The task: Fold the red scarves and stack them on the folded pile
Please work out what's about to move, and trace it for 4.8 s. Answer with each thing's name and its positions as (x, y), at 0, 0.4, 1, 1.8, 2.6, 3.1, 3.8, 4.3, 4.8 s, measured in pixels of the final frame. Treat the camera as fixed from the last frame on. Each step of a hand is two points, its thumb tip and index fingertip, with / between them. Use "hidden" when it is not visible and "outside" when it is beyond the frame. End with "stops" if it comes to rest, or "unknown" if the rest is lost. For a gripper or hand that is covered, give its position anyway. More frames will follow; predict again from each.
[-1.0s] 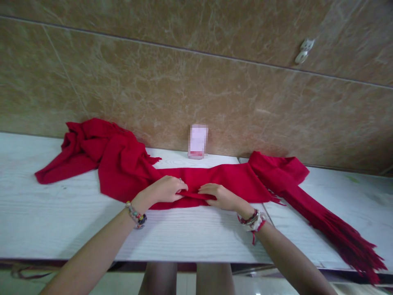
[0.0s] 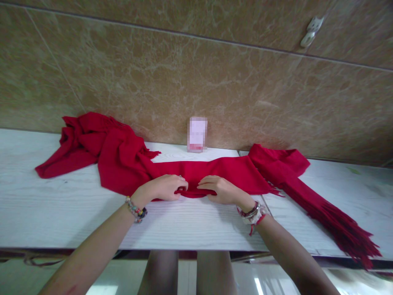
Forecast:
left hand: (178, 193)/(183, 195) (179, 186)/(187, 183) (191, 196)/(195, 181) (191, 180)/(192, 177) (191, 184)/(196, 182) (194, 191)/(199, 188) (198, 193)/(200, 195) (199, 193)/(201, 196) (200, 194)/(202, 198)
right hand: (207, 194)/(196, 189) (210, 195)/(197, 182) (212, 180)/(209, 181) (219, 178)/(213, 176) (221, 176)/(217, 182) (221, 185)/(218, 186) (218, 188)/(215, 189) (204, 162)/(203, 160) (204, 160)/(202, 162)

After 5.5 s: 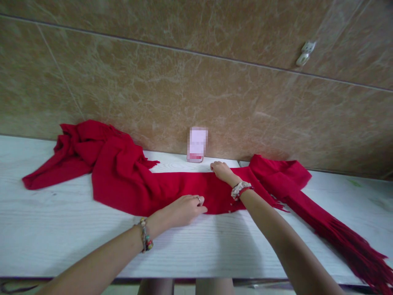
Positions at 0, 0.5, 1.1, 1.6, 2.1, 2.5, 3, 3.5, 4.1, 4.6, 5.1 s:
left hand: (198, 210)/(202, 214) (197, 215)/(201, 215) (196, 225)/(204, 215) (198, 232)/(206, 216) (182, 254)/(205, 217) (181, 258)/(204, 217) (181, 260)/(206, 219) (188, 250)/(205, 216) (193, 213)/(202, 210) (193, 203)/(196, 200) (197, 209)/(198, 204)
right hand: (214, 169)/(210, 171) (205, 198)/(199, 185) (212, 193)/(200, 184) (204, 184)/(199, 175) (196, 188)/(188, 181) (193, 194)/(182, 186) (190, 180)/(183, 173) (193, 178)/(187, 170) (222, 216)/(213, 209) (221, 202)/(216, 202) (223, 200)/(218, 201)

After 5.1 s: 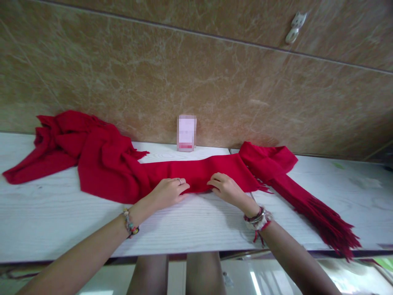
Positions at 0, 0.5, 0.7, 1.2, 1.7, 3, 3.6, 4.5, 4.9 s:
left hand: (186, 194)/(187, 190) (180, 189)/(184, 192) (180, 190)/(186, 193) (184, 190)/(185, 194) (176, 195)/(192, 198) (201, 190)/(208, 188) (202, 182)/(208, 175) (183, 197)/(190, 182) (181, 190)/(183, 189)
right hand: (211, 185)/(206, 186) (214, 184)/(208, 189) (215, 185)/(207, 189) (211, 186)/(211, 191) (213, 190)/(209, 195) (212, 193)/(206, 197) (213, 194)/(206, 198) (210, 195)/(206, 198) (195, 180)/(192, 179)

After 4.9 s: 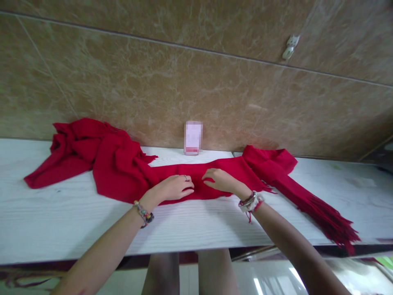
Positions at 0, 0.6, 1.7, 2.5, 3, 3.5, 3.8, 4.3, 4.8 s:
left hand: (192, 192)/(194, 191) (182, 186)/(181, 173) (180, 198)/(185, 193) (148, 185)/(153, 186) (152, 190)/(158, 190) (125, 185)/(135, 188) (117, 187)/(131, 185) (148, 195)/(155, 190) (168, 174)/(173, 171)
right hand: (205, 182)/(201, 182) (196, 187)/(191, 184) (195, 200)/(191, 189) (196, 192)/(190, 192) (196, 192)/(190, 193) (196, 192)/(190, 193) (197, 193)/(188, 195) (192, 198)/(182, 197) (191, 199)/(181, 201)

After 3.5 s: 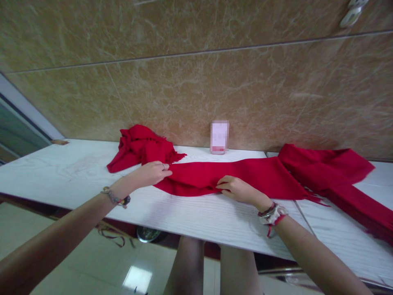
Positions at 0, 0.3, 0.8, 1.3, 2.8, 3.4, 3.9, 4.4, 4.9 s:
left hand: (162, 175)/(169, 179) (157, 177)/(167, 177) (178, 186)/(185, 182) (195, 170)/(200, 168) (201, 175)/(206, 168) (203, 180)/(202, 167) (204, 192)/(203, 171) (207, 186)/(201, 167) unknown
right hand: (221, 190)/(215, 190) (222, 190)/(213, 191) (216, 194)/(208, 192) (216, 195)/(206, 195) (215, 194)/(207, 197) (213, 195)/(211, 179) (217, 181)/(217, 169) (213, 178)/(214, 166) (247, 170)/(244, 163)

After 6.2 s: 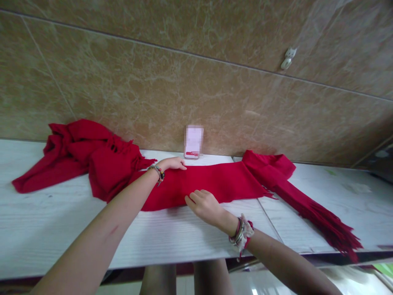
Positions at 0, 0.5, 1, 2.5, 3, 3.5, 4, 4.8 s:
red fringed scarf: (183, 185) (189, 179) (225, 177) (196, 194) (186, 193) (193, 185) (195, 181) (194, 179)
left hand: (185, 171)/(183, 170) (200, 153)/(200, 151) (237, 145)/(239, 143) (205, 172)/(206, 173) (192, 176)/(193, 168) (185, 181)/(190, 170) (156, 175)/(161, 174) (151, 179)/(159, 168)
right hand: (188, 201)/(188, 203) (208, 191)/(201, 187) (267, 178)/(257, 175) (231, 181)/(224, 170) (220, 171)/(213, 161) (210, 175)/(209, 166) (216, 172)/(216, 164) (207, 181)/(202, 171)

